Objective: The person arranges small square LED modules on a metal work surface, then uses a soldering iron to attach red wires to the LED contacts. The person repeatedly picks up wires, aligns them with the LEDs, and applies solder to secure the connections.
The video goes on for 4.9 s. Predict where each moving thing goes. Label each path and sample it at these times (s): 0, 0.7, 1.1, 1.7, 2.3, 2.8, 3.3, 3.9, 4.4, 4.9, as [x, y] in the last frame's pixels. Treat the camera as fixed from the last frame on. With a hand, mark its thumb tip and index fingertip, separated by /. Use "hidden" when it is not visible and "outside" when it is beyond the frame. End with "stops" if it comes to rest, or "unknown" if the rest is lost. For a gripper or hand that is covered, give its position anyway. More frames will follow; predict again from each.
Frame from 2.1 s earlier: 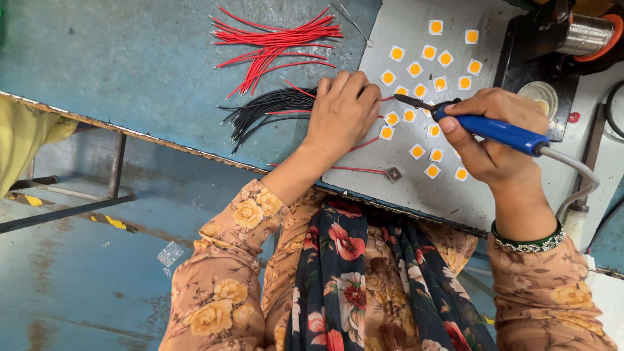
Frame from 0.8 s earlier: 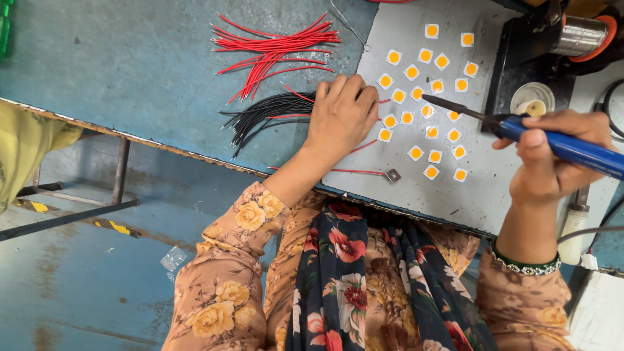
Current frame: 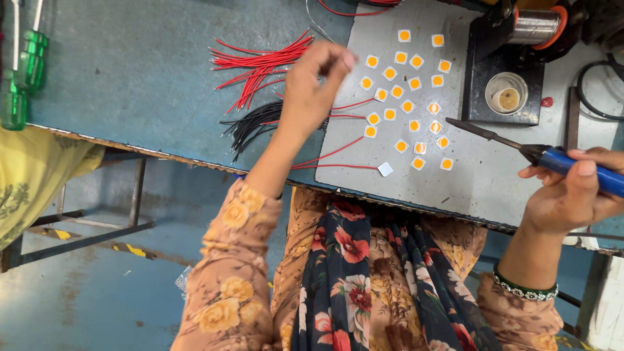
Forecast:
blue soldering iron: [551, 159] [566, 180] [566, 187] [560, 180] [563, 190] [577, 212] [571, 219] [575, 215] [589, 214] [582, 219]
bunch of LED modules with red leads: [353, 135] [352, 115] [367, 109] [311, 67] [245, 17] stops
small bunch of red wires: hidden hidden hidden hidden hidden [300, 43] [375, 136] [379, 150] [387, 151] [379, 164]
square yellow LED module: [418, 163] [418, 163] [418, 163] [418, 163] [418, 163] [418, 163] [418, 163] [418, 163] [418, 163] [377, 166]
left hand: [349, 70]/[350, 69] [339, 127]/[336, 103] [346, 109]/[342, 103] unknown
right hand: [588, 166]/[574, 162] [602, 193]/[586, 188] [601, 201]/[584, 197] [599, 197]/[581, 193] [604, 209]/[584, 201] outside/[606, 218] [616, 233]/[603, 224] [618, 229]/[601, 222] outside/[622, 219] [622, 224]/[616, 222]

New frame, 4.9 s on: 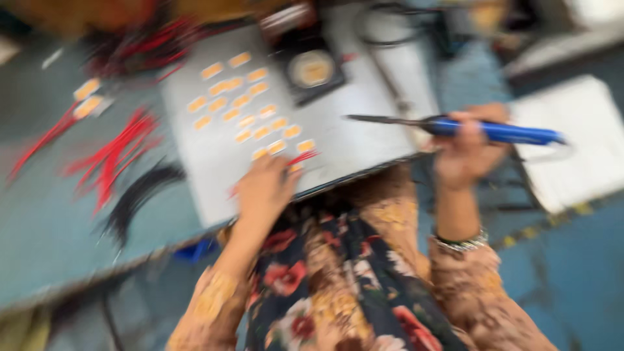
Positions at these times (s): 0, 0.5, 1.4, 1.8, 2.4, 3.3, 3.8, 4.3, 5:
blue soldering iron: [450, 127] [501, 120] [464, 114] [469, 117] [473, 108] [499, 121] [497, 117] [485, 111] [442, 132]
small bunch of red wires: [278, 170] [279, 135] [223, 169] [270, 169] [279, 174] [266, 151] [275, 152] [220, 150] [217, 187]
square yellow LED module: [295, 167] [307, 153] [307, 153] [307, 153] [306, 160] [289, 172] [274, 183] stops
square yellow LED module: [277, 147] [277, 147] [277, 147] [277, 147] [277, 147] [282, 152] [286, 152] [246, 164] [246, 164]
square yellow LED module: [260, 154] [302, 132] [242, 163] [242, 164] [242, 164] hidden hidden [234, 148] [227, 149]
left hand: [302, 170]/[291, 162] [299, 142]/[288, 131] [254, 165]/[236, 156] [300, 171]/[283, 158] [291, 173]/[293, 161] [294, 152]/[276, 147] [293, 159]/[288, 142] [240, 145]/[224, 135] [233, 176]/[226, 170]
right hand: [477, 115]/[478, 113] [531, 114]/[527, 112] [499, 121]/[478, 116] [506, 126]/[482, 116] [521, 125]/[483, 137] [541, 138]/[499, 144] [544, 129]/[507, 141] [530, 121]/[497, 134] [474, 134]/[453, 130]

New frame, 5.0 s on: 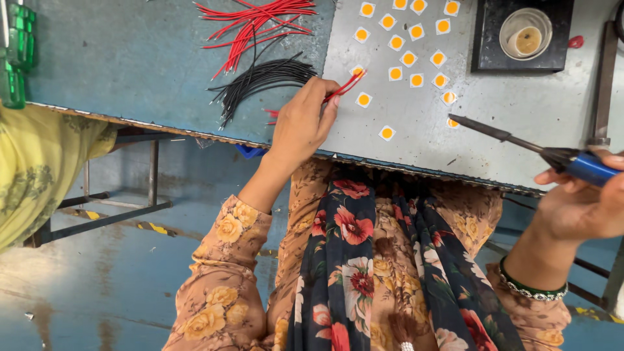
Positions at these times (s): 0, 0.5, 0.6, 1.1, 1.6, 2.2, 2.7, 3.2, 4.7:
blue soldering iron: [580, 164] [525, 165] [514, 165] [490, 164] [476, 167] [470, 165] [466, 167] [444, 173] [456, 158]
small bunch of red wires: [317, 101] [326, 128] [325, 130] stops
left hand: [338, 98]/[334, 89] [350, 137]/[356, 127] [353, 140]/[357, 130] stops
right hand: outside/[593, 168] [556, 168]/[554, 157] [540, 169]/[547, 155] [493, 171]/[503, 155] [463, 165]/[474, 156] [451, 164]/[467, 154] [445, 164]/[461, 155] [415, 175]/[433, 165] [428, 155]/[445, 150]

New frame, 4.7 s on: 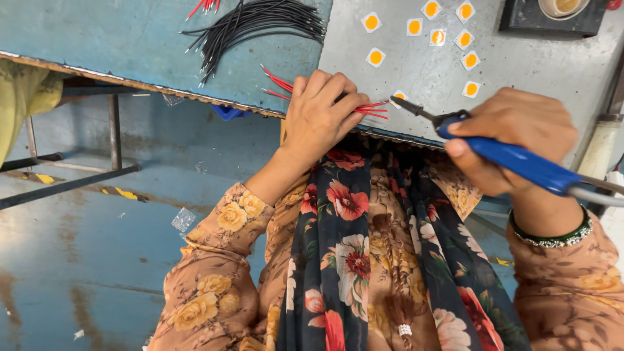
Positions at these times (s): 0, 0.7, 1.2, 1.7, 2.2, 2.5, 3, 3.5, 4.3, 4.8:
blue soldering iron: [480, 139] [536, 132] [537, 128] [512, 103] [478, 95] [471, 94] [462, 94] [455, 95] [468, 96] [461, 97]
small bunch of red wires: [326, 101] [328, 101] [310, 76] [310, 71] [306, 70] [304, 69] [304, 67] [305, 68] stops
left hand: [362, 114]/[366, 100] [363, 113]/[368, 100] [354, 84]/[362, 64] [346, 80]/[347, 65] [349, 74]/[348, 64] stops
right hand: [449, 135]/[468, 130] [538, 140]/[548, 123] [542, 134]/[551, 121] [512, 107]/[523, 97] [455, 96]/[471, 88] [442, 95]/[461, 86] [432, 94]/[450, 85] [427, 96]/[445, 89] [441, 96]/[460, 87] [435, 96]/[454, 88]

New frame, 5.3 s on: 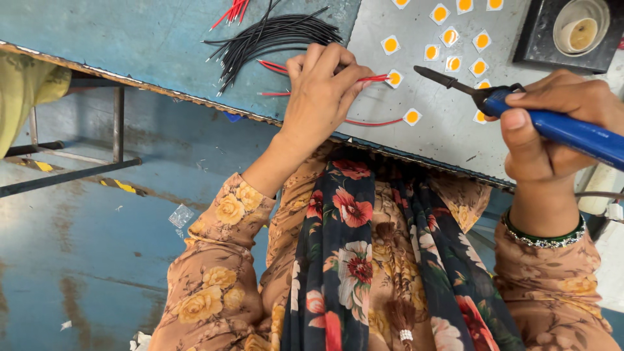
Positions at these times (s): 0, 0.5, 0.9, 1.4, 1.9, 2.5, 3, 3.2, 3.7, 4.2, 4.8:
blue soldering iron: [517, 108] [526, 97] [512, 77] [495, 63] [484, 66] [504, 57] [499, 67] [491, 68] [484, 69] [480, 70] [452, 82]
small bunch of red wires: [325, 76] [314, 39] [321, 48] stops
left hand: [367, 84]/[370, 74] [354, 40]/[356, 28] [362, 47]/[360, 37] [365, 43]/[363, 35] [366, 41]/[362, 36] [365, 39]/[359, 23] [365, 45]/[359, 32] [366, 48]/[364, 37] [366, 42]/[363, 36] [368, 41]/[363, 38] [359, 42]/[364, 38]
right hand: [509, 111]/[528, 103] [527, 106]/[542, 94] [505, 71]/[522, 66] [480, 62]/[495, 59] [468, 62]/[481, 58] [498, 61]/[515, 50] [485, 65]/[502, 56] [471, 64]/[489, 60] [467, 68]/[486, 63] [463, 68]/[477, 60] [430, 76]/[451, 77]

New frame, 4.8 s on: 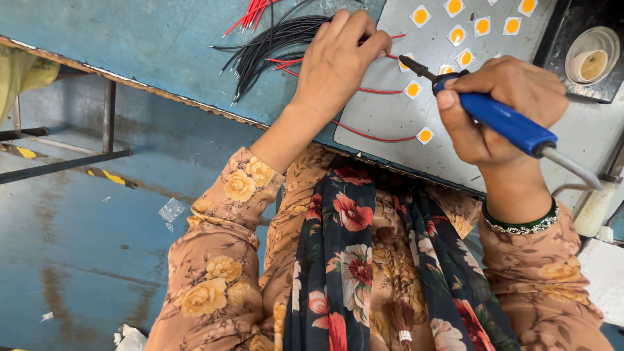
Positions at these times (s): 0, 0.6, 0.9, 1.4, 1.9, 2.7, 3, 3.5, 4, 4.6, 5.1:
blue soldering iron: [470, 98] [497, 87] [492, 88] [517, 95] [551, 97] [573, 108] [573, 108] [581, 77] [542, 78] [507, 77] [507, 74]
small bunch of red wires: [335, 52] [336, 51] [336, 51] [337, 50] [338, 50] [361, 3] [365, 14] outside [349, 27] [345, 29] [344, 28]
square yellow LED module: [421, 17] [421, 17] [421, 17] [421, 17] [421, 17] [413, 16] [408, 37] [417, 44] stops
left hand: [376, 52]/[381, 48] [375, 49]/[381, 46] [375, 49]/[382, 46] [377, 50]/[382, 47] [378, 51]/[380, 49] [398, 24]/[399, 3] [395, 30]/[401, 18] outside [386, 43]/[393, 35] [387, 47]/[391, 39] [386, 48]/[391, 40]
right hand: [448, 92]/[468, 93] [484, 72]/[496, 76] [477, 75]/[491, 78] [510, 88]/[527, 79] [581, 100]/[581, 88] [608, 110]/[602, 104] [609, 111]/[602, 105] [618, 81]/[606, 78] [541, 73]/[552, 69] [494, 71]/[505, 69] [493, 66]/[505, 65]

